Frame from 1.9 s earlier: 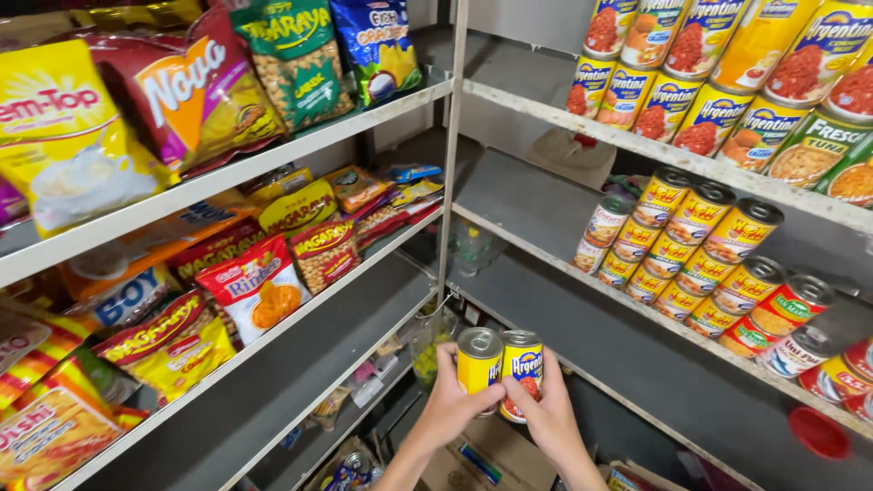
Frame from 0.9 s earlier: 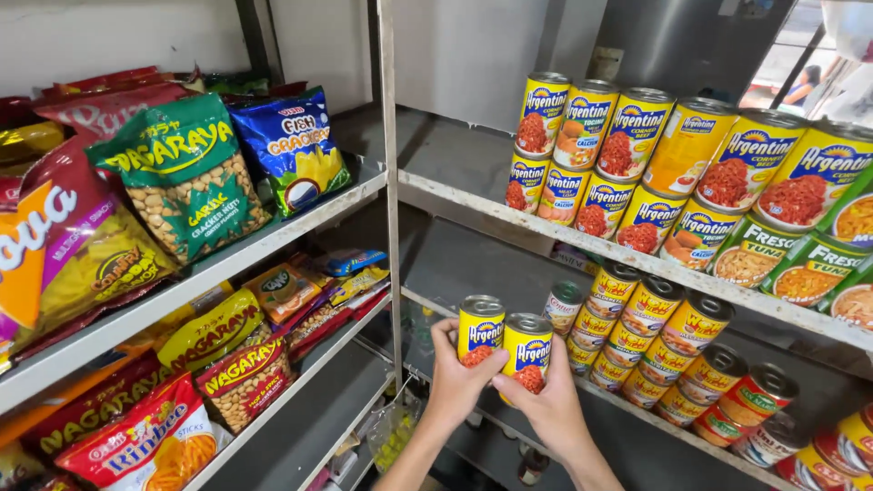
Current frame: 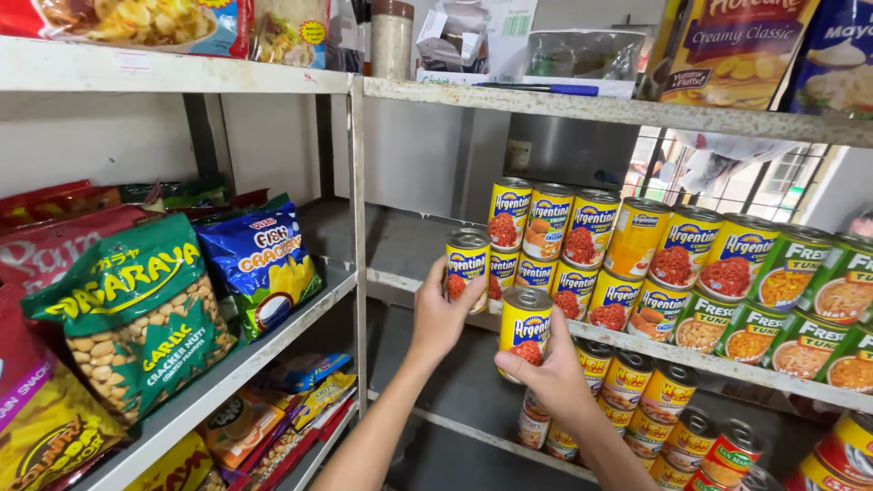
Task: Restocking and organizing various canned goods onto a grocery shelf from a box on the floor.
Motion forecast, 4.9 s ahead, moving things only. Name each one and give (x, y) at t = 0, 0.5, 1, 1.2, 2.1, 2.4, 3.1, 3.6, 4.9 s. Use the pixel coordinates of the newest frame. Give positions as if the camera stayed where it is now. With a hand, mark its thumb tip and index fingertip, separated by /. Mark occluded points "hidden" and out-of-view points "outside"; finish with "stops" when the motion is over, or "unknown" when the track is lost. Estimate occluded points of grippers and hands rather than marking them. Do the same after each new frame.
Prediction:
yellow Argentina corned beef can: (467, 270) (463, 249) (464, 254) (462, 257) (460, 264) stops
yellow Argentina corned beef can: (524, 333) (553, 363) (543, 365) (537, 365) (508, 343) (487, 306) (462, 195) (464, 205) (457, 214)
left hand: (481, 280)/(464, 257) (473, 257)/(450, 232) (473, 262)/(453, 250) (472, 263)/(451, 253) (477, 295)/(466, 277) (509, 320)/(474, 284) (477, 191)/(456, 171) (480, 202)/(459, 177) (478, 249)/(456, 229)
right hand: (498, 356)/(526, 300) (526, 384)/(550, 335) (518, 385)/(540, 339) (515, 385)/(535, 344) (498, 357)/(519, 312) (484, 346)/(508, 285) (566, 357)/(567, 315) (596, 388)/(588, 348) (574, 409)/(564, 370)

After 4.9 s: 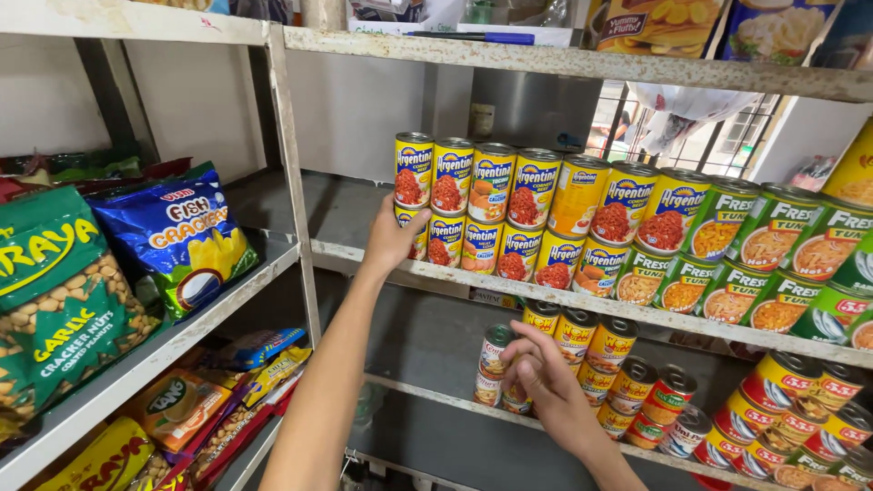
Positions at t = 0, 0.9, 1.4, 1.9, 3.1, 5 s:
left hand: (428, 213)/(406, 194) outside outside outside outside outside
right hand: (520, 365)/(512, 328) outside outside outside outside outside

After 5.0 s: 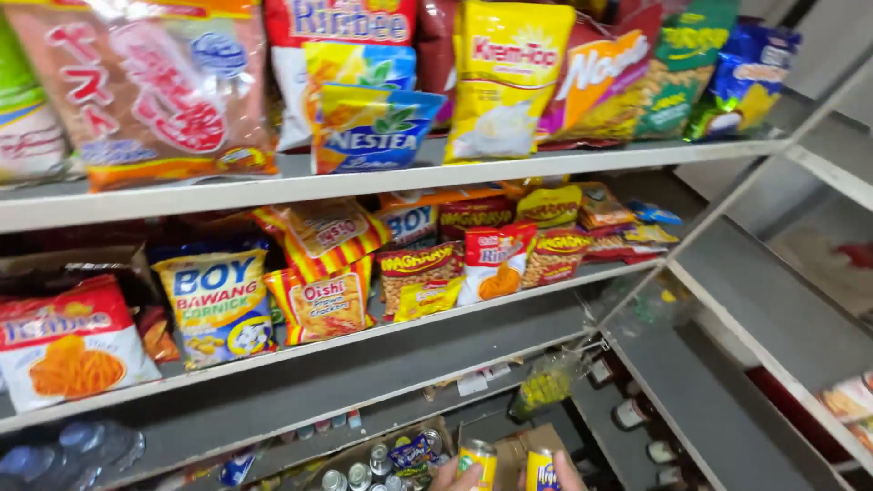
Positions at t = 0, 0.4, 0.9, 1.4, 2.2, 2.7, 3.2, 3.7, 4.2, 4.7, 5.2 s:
yellow Argentina corned beef can: (543, 472) (615, 430) (776, 322) outside outside outside outside outside stops
yellow and green San Marino tuna can: (476, 466) (561, 450) (714, 362) (856, 240) outside outside (864, 162) outside outside outside outside
left hand: (482, 461)/(491, 447) (564, 429)/(579, 406) (723, 340)/(741, 319) outside outside outside outside outside outside outside outside
right hand: (569, 454)/(537, 461) (629, 408)/(629, 387) (795, 326)/(829, 304) outside outside outside outside outside outside outside outside

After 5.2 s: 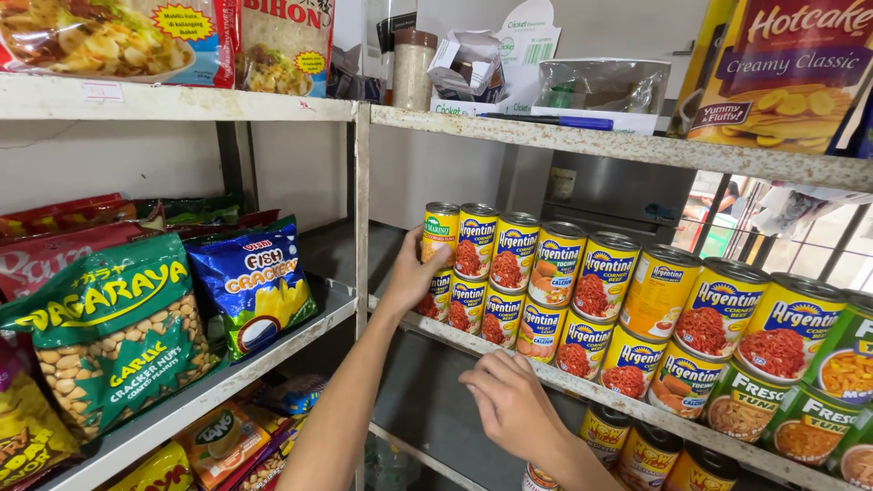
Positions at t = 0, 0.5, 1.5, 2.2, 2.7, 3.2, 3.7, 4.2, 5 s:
left hand: (443, 244)/(429, 224) (451, 265)/(430, 240) outside outside outside outside outside outside outside
right hand: (473, 388)/(467, 381) (470, 396)/(464, 388) outside outside outside outside outside outside outside

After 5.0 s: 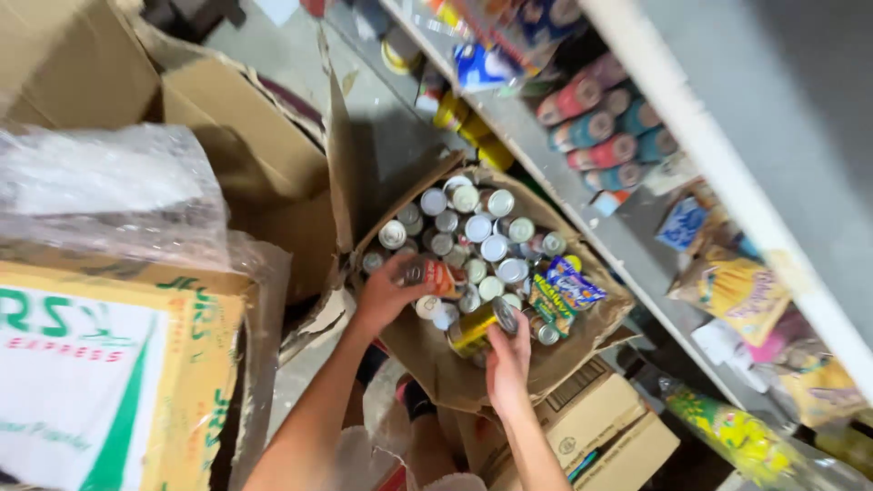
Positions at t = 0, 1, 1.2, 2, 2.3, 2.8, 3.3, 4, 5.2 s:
red and white Uni-Pak can: (428, 277) outside outside hidden hidden outside outside outside outside
olive green can: (482, 327) outside outside hidden hidden hidden hidden hidden outside
left hand: (429, 286)/(417, 256) outside outside unknown
right hand: (490, 328)/(502, 308) outside outside unknown

